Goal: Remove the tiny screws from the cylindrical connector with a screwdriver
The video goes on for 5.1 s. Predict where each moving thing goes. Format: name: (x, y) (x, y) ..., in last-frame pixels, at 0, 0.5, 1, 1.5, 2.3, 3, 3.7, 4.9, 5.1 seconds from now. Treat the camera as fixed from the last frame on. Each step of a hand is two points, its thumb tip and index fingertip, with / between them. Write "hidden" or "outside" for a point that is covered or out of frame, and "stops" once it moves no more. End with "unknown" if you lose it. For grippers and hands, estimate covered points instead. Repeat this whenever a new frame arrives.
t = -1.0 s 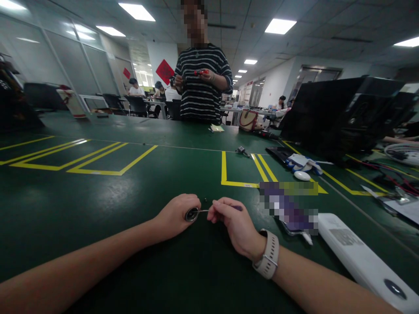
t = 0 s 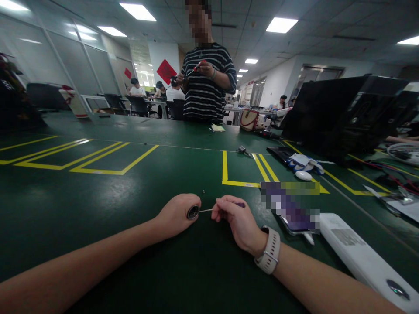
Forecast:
black cylindrical connector with silver rim: (192, 212) (193, 212) (193, 211) (190, 208) (182, 196) (178, 195) (190, 208) stops
purple-handled screwdriver: (226, 208) (227, 208) (228, 208) (228, 206) (206, 172) (197, 247) (221, 225) (222, 220) (223, 217)
left hand: (195, 213)/(196, 215) (194, 213)/(196, 215) (193, 213)/(196, 213) (198, 210)/(196, 210) (189, 196)/(186, 198) (185, 193)/(183, 196) (198, 207)/(193, 211) (202, 211)/(196, 215) (201, 209)/(196, 214)
right hand: (217, 201)/(217, 212) (218, 200)/(219, 211) (220, 199)/(222, 212) (218, 198)/(219, 210) (199, 171)/(196, 171) (197, 253)/(182, 242) (211, 223)/(200, 218) (211, 216)/(200, 223) (213, 213)/(203, 218)

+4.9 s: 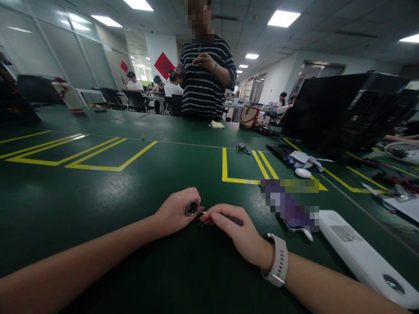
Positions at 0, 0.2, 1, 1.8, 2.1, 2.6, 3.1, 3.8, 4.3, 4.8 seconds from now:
black cylindrical connector with silver rim: (191, 208) (191, 207) (194, 211) (195, 213) (194, 209) (194, 208) (192, 226) (190, 203) (191, 195) (194, 192)
purple-handled screwdriver: (223, 217) (223, 214) (224, 208) (231, 215) (231, 216) (233, 216) (231, 215) (233, 216) (231, 218) (222, 211)
left hand: (202, 208)/(196, 212) (200, 206)/(195, 211) (196, 207)/(196, 214) (194, 208)/(196, 214) (193, 207)/(195, 210) (201, 205)/(199, 208) (207, 229)/(205, 231) (205, 205)/(199, 197) (197, 203)/(200, 187) (193, 201)/(201, 184)
right hand: (211, 214)/(201, 221) (213, 210)/(203, 215) (216, 206)/(209, 211) (221, 206)/(220, 223) (217, 206)/(222, 224) (219, 206)/(226, 225) (214, 206)/(220, 226) (219, 204)/(227, 223) (214, 207)/(220, 227) (212, 212)/(204, 207)

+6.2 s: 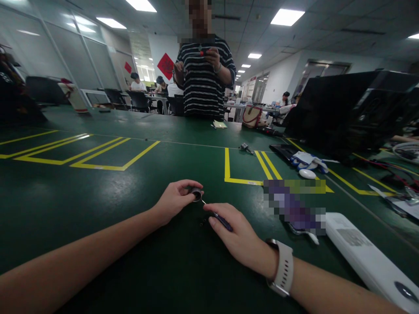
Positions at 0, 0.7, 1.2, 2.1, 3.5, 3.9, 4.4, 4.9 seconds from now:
purple-handled screwdriver: (218, 217) (216, 220) (213, 222) (212, 223) (236, 221) (221, 217) (217, 218) (215, 220)
right hand: (211, 220)/(202, 207) (209, 224)/(198, 211) (208, 227)/(196, 213) (207, 227)/(195, 214) (223, 208)/(227, 232) (217, 215)/(211, 223) (211, 219)/(206, 223) (209, 223)/(202, 225)

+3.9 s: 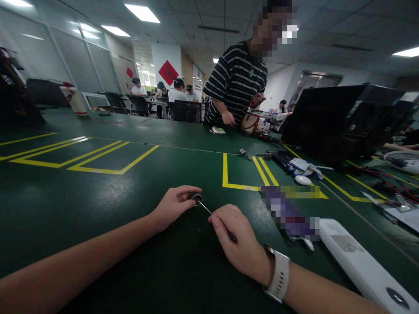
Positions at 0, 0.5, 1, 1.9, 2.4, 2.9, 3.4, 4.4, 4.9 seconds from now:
purple-handled screwdriver: (219, 222) (215, 224) (213, 226) (238, 218) (225, 237) (219, 221) (218, 222) stops
tiny metal ring: hidden hidden hidden (203, 234) (197, 220) hidden hidden hidden hidden
right hand: (215, 221)/(209, 228) (209, 224)/(204, 228) (207, 228)/(200, 230) (219, 207)/(222, 235) (219, 227)/(216, 246) (214, 219)/(207, 226) (210, 221)/(205, 223) (209, 223)/(204, 225) (209, 225)/(203, 226)

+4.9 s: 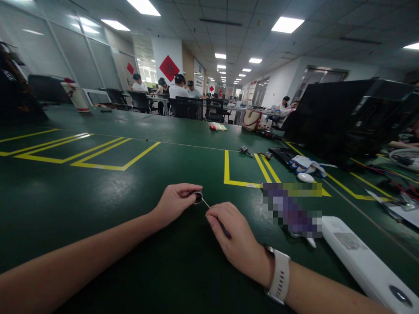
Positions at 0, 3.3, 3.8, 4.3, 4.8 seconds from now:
black cylindrical connector with silver rim: (197, 197) (191, 193) (189, 193) (190, 197) (195, 206)
purple-handled screwdriver: (218, 220) hidden hidden (269, 266) (221, 224)
left hand: (200, 197)/(204, 188) (197, 202)/(195, 189) (197, 202)/(194, 190) (200, 206)/(193, 190) (204, 211)/(198, 208)

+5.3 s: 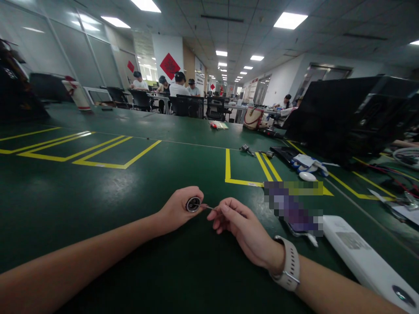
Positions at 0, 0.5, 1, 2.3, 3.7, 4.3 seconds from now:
right hand: (221, 206)/(218, 214) (217, 214)/(214, 221) (220, 209)/(217, 216) (225, 208)/(224, 220) (217, 215)/(213, 222) (220, 210)/(216, 218)

